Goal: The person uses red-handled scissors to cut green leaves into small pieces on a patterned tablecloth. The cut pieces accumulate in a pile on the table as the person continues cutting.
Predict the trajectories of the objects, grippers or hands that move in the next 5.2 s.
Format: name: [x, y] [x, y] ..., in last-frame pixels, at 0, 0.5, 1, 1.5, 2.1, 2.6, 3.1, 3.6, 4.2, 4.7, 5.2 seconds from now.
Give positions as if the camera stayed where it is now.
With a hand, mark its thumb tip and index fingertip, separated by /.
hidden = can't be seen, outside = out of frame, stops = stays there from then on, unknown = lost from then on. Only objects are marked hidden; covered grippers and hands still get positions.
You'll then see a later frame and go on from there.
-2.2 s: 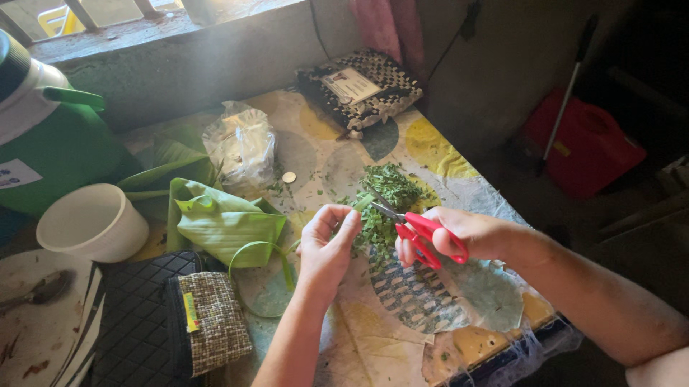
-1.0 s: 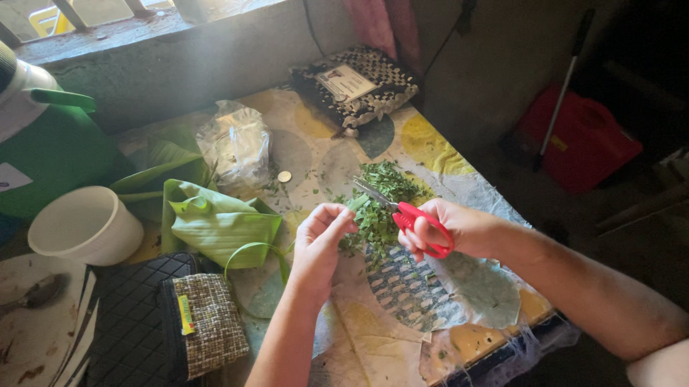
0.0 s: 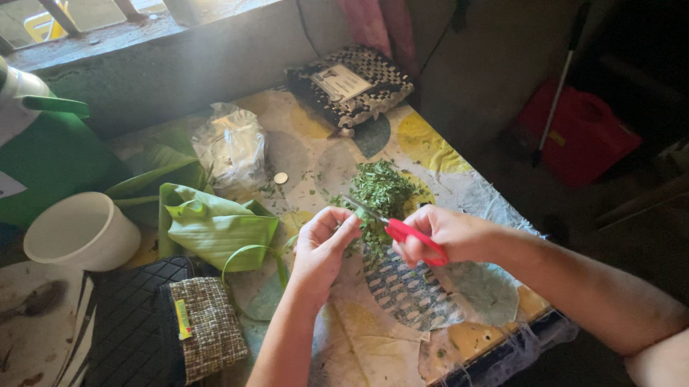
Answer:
red-handled scissors: [395, 227] [398, 200] [403, 195] [396, 228] [397, 218] [398, 213] [400, 215] [396, 219] [392, 220] [397, 223] [394, 216]
long green leaf strip: [357, 214] [385, 231] [383, 225] [340, 201] [356, 207] [355, 204] [336, 197] [358, 207] [354, 208] [345, 201] [347, 203]
left hand: [357, 222]/[356, 223] [384, 238]/[376, 235] [374, 231]/[368, 231] [335, 211]/[337, 211] [349, 217]/[352, 217] [346, 214]/[350, 217] [332, 208]/[336, 211] [349, 216]/[352, 219] [347, 216]/[351, 217] [341, 212]/[344, 213] [341, 212]/[345, 215]
right hand: [403, 260]/[410, 263] [398, 230]/[394, 234] [404, 220]/[403, 225] [430, 249]/[410, 262] [436, 228]/[416, 257] [403, 224]/[425, 252] [412, 223]/[416, 256] [427, 233]/[420, 259] [429, 238]/[417, 261] [439, 241]/[415, 266] [405, 235]/[413, 257]

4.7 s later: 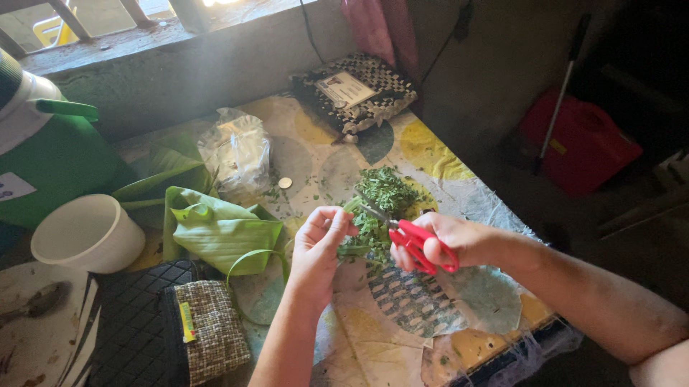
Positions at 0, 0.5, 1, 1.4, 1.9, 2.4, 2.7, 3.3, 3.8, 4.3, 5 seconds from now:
long green leaf strip: [349, 206] [350, 208] [355, 214] [358, 213] [357, 212] [364, 218] [354, 212] [352, 209] [358, 212] [363, 212] [349, 206]
left hand: [344, 218]/[348, 218] [344, 217]/[348, 220] [350, 220]/[354, 222] [352, 220]/[355, 222] [351, 219]/[355, 221] [360, 224]/[360, 228] [349, 219]/[353, 221] [346, 218]/[350, 221] [355, 221]/[357, 221] [355, 222]/[358, 224] [342, 217]/[345, 219]
right hand: [443, 248]/[418, 271] [408, 241]/[416, 262] [411, 249]/[421, 265] [441, 258]/[423, 271] [405, 253]/[412, 264] [404, 247]/[419, 266] [442, 242]/[420, 266] [407, 239]/[426, 256] [399, 248]/[412, 262] [449, 241]/[419, 267] [446, 241]/[421, 268]

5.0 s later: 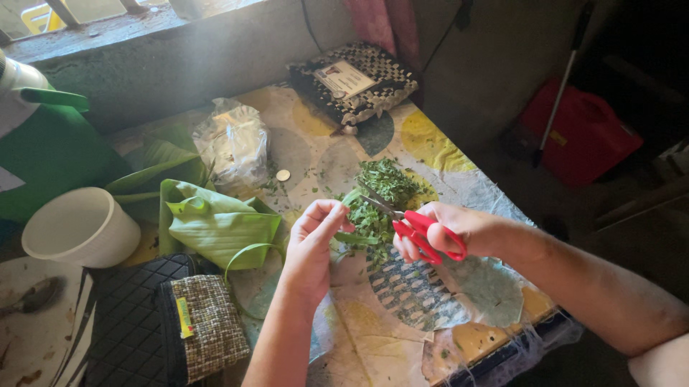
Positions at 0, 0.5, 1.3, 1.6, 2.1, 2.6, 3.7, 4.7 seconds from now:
red-handled scissors: [406, 220] [403, 219] [404, 219] [400, 228] [405, 213] [400, 217] [406, 199] [404, 215]
long green leaf strip: [349, 200] [357, 208] [356, 207] [360, 209] [355, 206] [361, 211] [348, 199] [360, 207]
left hand: [341, 211]/[344, 213] [348, 215]/[352, 217] [353, 214]/[355, 216] [356, 215]/[357, 217] [351, 213]/[355, 216] [359, 218]/[359, 222] [340, 210]/[343, 209] [353, 218]/[353, 218]
right hand: [449, 235]/[422, 262] [424, 232]/[422, 254] [432, 237]/[415, 255] [436, 245]/[419, 266] [433, 228]/[424, 254] [408, 242]/[420, 254] [411, 233]/[425, 243] [454, 232]/[421, 257]

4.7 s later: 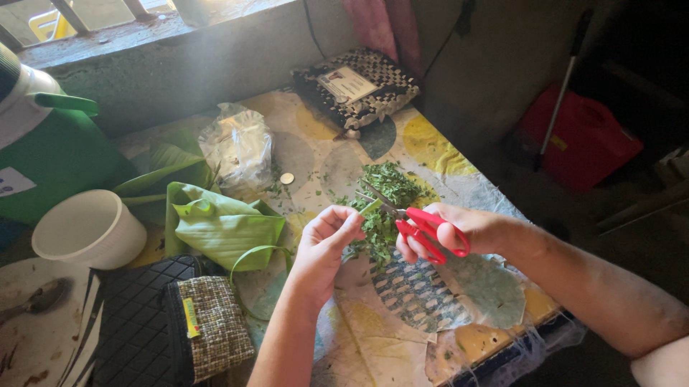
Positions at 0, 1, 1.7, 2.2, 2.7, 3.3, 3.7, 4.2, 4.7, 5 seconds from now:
red-handled scissors: [408, 218] [409, 220] [405, 223] [407, 225] [407, 223] [407, 211] [403, 208] [403, 204] [404, 222] [401, 221]
long green leaf strip: [364, 210] [366, 211] [365, 211] [363, 210] [352, 201] [359, 210] [391, 236] [355, 203] [359, 207] [361, 212]
left hand: [357, 221]/[357, 221] [361, 218]/[361, 219] [359, 217]/[360, 218] [359, 217]/[360, 218] [346, 211]/[348, 212] [358, 218]/[359, 217] [387, 242]/[382, 241] [350, 215]/[352, 215] [354, 216]/[354, 218] [359, 219]/[359, 221]
right hand: [457, 234]/[425, 260] [445, 241]/[423, 258] [416, 248]/[423, 262] [444, 240]/[428, 264] [447, 241]/[422, 262] [409, 232]/[421, 248] [400, 239]/[398, 239] [404, 239]/[400, 241] [449, 245]/[426, 258] [423, 257]/[433, 254]

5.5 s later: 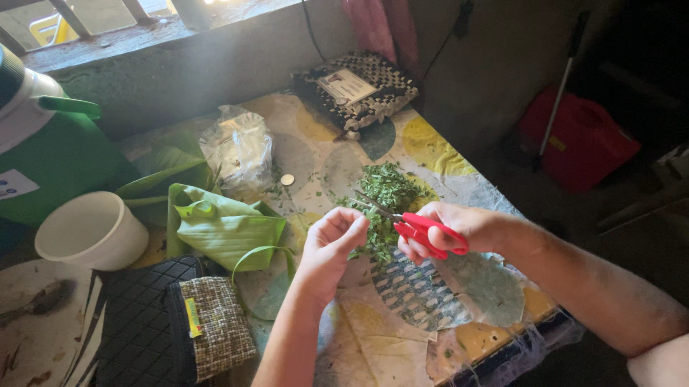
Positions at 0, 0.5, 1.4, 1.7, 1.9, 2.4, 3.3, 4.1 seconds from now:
red-handled scissors: [405, 223] [406, 227] [406, 216] [399, 207] [401, 218] [406, 205] [405, 220] [406, 225]
long green leaf strip: [366, 214] [363, 211] [359, 211] [385, 229] [393, 240] [356, 204] [358, 206] [365, 210]
left hand: [364, 221]/[363, 224] [361, 217]/[361, 220] [358, 218]/[359, 220] [382, 234]/[379, 237] [393, 245]/[387, 247] [350, 215]/[354, 215] [352, 214]/[357, 214] [361, 218]/[362, 219]
right hand: [431, 238]/[437, 258] [437, 247]/[433, 262] [415, 236]/[426, 253] [410, 235]/[399, 236] [400, 245]/[402, 245] [408, 239]/[404, 243] [431, 236]/[431, 259] [423, 246]/[431, 262]

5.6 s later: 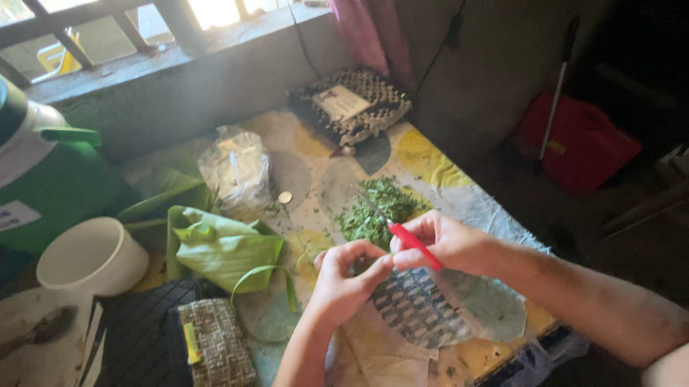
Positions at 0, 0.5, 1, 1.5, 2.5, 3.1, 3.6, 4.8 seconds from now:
long green leaf strip: [391, 257] [377, 237] [355, 220] [351, 219] [356, 226] stops
left hand: [393, 262]/[385, 263] [367, 243]/[369, 245] [347, 232]/[350, 232] [346, 232]/[348, 231] [350, 233]/[355, 234] [359, 236]/[360, 240] [348, 233]/[352, 236] [349, 233]/[354, 235]
right hand: [399, 264]/[400, 263] [404, 249]/[403, 254] [440, 256]/[414, 274] [417, 263]/[419, 272] [403, 261]/[418, 272] [413, 256]/[421, 273] [438, 251]/[421, 276] [409, 246]/[420, 268]

